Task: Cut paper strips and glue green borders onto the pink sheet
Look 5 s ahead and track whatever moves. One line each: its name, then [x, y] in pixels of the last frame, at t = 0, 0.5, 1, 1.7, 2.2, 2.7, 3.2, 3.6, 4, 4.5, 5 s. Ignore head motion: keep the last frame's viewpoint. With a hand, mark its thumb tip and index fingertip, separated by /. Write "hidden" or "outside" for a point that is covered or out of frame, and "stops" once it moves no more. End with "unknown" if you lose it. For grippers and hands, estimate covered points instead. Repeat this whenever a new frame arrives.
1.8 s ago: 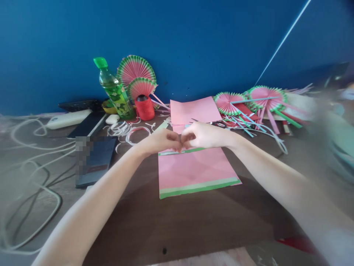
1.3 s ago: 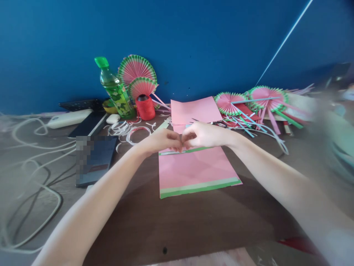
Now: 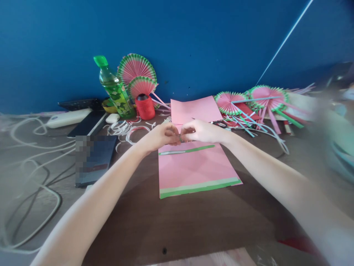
long green paper strip: [186, 151] [183, 153] [171, 155] stops
roll of white double-sided tape: [138, 134] [138, 134] [138, 134] [138, 134] [138, 136] [138, 132] [168, 125] [174, 124] stops
left hand: [181, 139]/[178, 136] [177, 153]/[175, 152] [159, 156]/[157, 155] [160, 153]/[158, 154] [146, 128]/[147, 130] [148, 133]/[147, 132] [167, 119]/[173, 120] [175, 135]/[182, 113] [175, 134]/[182, 118] [182, 134]/[184, 121] [182, 129]/[182, 120]
right hand: [184, 139]/[184, 141] [192, 139]/[197, 140] [201, 146]/[205, 147] [202, 148]/[208, 148] [201, 147]/[208, 149] [192, 126]/[190, 130] [173, 136]/[165, 126] [176, 131]/[170, 118] [179, 129]/[170, 126] [180, 128]/[179, 129] [180, 124]/[181, 123]

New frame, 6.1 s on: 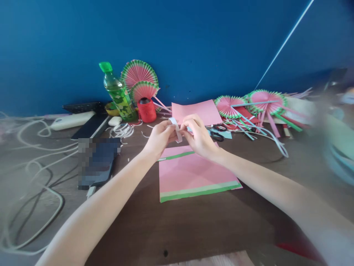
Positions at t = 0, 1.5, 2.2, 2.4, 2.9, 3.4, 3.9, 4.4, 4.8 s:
roll of white double-sided tape: [176, 130] [173, 127] [169, 127] [169, 126] [171, 125] [180, 132] [186, 135] stops
short piece of white tape: hidden hidden hidden hidden hidden [182, 124] [185, 122] [185, 122] [189, 119]
left hand: [177, 125]/[179, 126] [180, 133]/[178, 126] [178, 132]/[176, 121] [177, 130]/[177, 121] [177, 132]/[180, 118] [179, 129]/[185, 126] [178, 129]/[184, 126] [177, 130]/[185, 126] [177, 129]/[179, 128]
right hand: [182, 129]/[184, 134] [183, 129]/[188, 129] [184, 125]/[190, 126] [184, 127]/[188, 127] [183, 126]/[187, 127] [188, 115]/[197, 110] [192, 114]/[197, 107] [194, 113]/[199, 107] [199, 107]/[202, 105]

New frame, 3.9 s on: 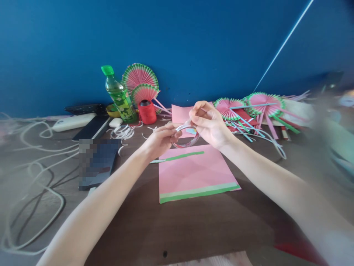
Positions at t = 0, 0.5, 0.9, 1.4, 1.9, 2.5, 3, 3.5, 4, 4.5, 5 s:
roll of white double-sided tape: [185, 137] [185, 134] [185, 134] [150, 131] [138, 140] [141, 137] stops
short piece of white tape: [184, 125] [184, 123] [187, 120] [195, 107] [202, 133] [185, 137] [178, 141] [178, 148] [177, 152] stops
left hand: [178, 131]/[184, 128] [177, 132]/[185, 128] [176, 131]/[179, 130] [154, 133]/[159, 131] [147, 150]/[151, 145] [168, 143]/[171, 147] [172, 148]/[171, 152] [172, 153]/[173, 157] stops
right hand: [192, 117]/[196, 110] [194, 116]/[198, 110] [198, 110]/[201, 108] [202, 101]/[203, 97] [206, 129]/[208, 124] [193, 136]/[197, 135] [189, 136]/[193, 136] [184, 148]/[186, 151] [184, 155]/[186, 155] stops

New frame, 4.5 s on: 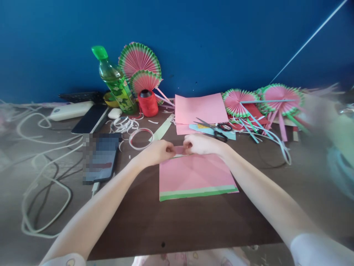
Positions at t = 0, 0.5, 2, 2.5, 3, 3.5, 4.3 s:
roll of white double-sided tape: [142, 139] [142, 139] [142, 139] [142, 139] [142, 138] [163, 134] [171, 132]
left hand: [173, 154]/[174, 156] [173, 154]/[174, 157] [171, 157]/[164, 158] [162, 150]/[160, 152] [142, 150]/[144, 148] [157, 144]/[156, 141] [173, 139]/[173, 137]
right hand: [186, 153]/[188, 154] [185, 154]/[188, 153] [188, 154]/[193, 152] [192, 154]/[197, 152] [190, 139]/[189, 144] [183, 126]/[176, 115] [182, 131]/[170, 124]

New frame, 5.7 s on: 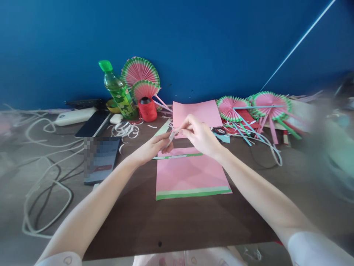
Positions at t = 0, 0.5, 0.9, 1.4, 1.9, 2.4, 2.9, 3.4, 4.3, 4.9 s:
roll of white double-sided tape: [171, 137] [163, 134] [145, 136] stops
short piece of white tape: [176, 130] [175, 130] [194, 142] [198, 146] [194, 152] stops
left hand: [172, 140]/[179, 140] [161, 132]/[162, 138] [160, 139]/[155, 140] [185, 161]/[187, 160] [186, 161]/[186, 160] [186, 161]/[186, 160] [186, 160]/[185, 161] [186, 161]/[186, 161] [186, 161]/[187, 159] [186, 161]/[188, 158]
right hand: [180, 130]/[182, 131] [180, 130]/[187, 130] [196, 137]/[200, 139] [203, 141]/[206, 145] [200, 147]/[202, 151] [199, 149]/[201, 152] stops

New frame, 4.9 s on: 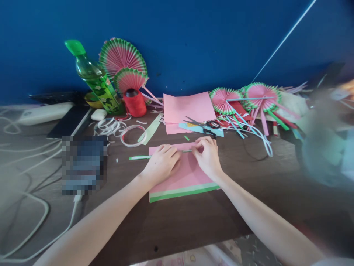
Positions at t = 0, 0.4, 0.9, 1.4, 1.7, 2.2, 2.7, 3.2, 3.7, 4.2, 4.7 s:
left hand: [180, 159]/[182, 155] [181, 160]/[186, 154] [181, 160]/[184, 154] [181, 159]/[184, 154] [181, 160]/[185, 153] [181, 159]/[185, 153] [179, 158]/[185, 153] [179, 157]/[182, 147] [179, 156]/[181, 158] [180, 156]/[180, 159] [179, 157]/[180, 161]
right hand: [193, 147]/[196, 151] [194, 147]/[196, 151] [194, 147]/[197, 151] [195, 146]/[197, 150] [197, 148]/[198, 150] [203, 147]/[198, 145] [192, 151]/[193, 151] [189, 154]/[189, 154] [190, 154]/[187, 154] [191, 154]/[189, 157] [188, 155]/[192, 162]

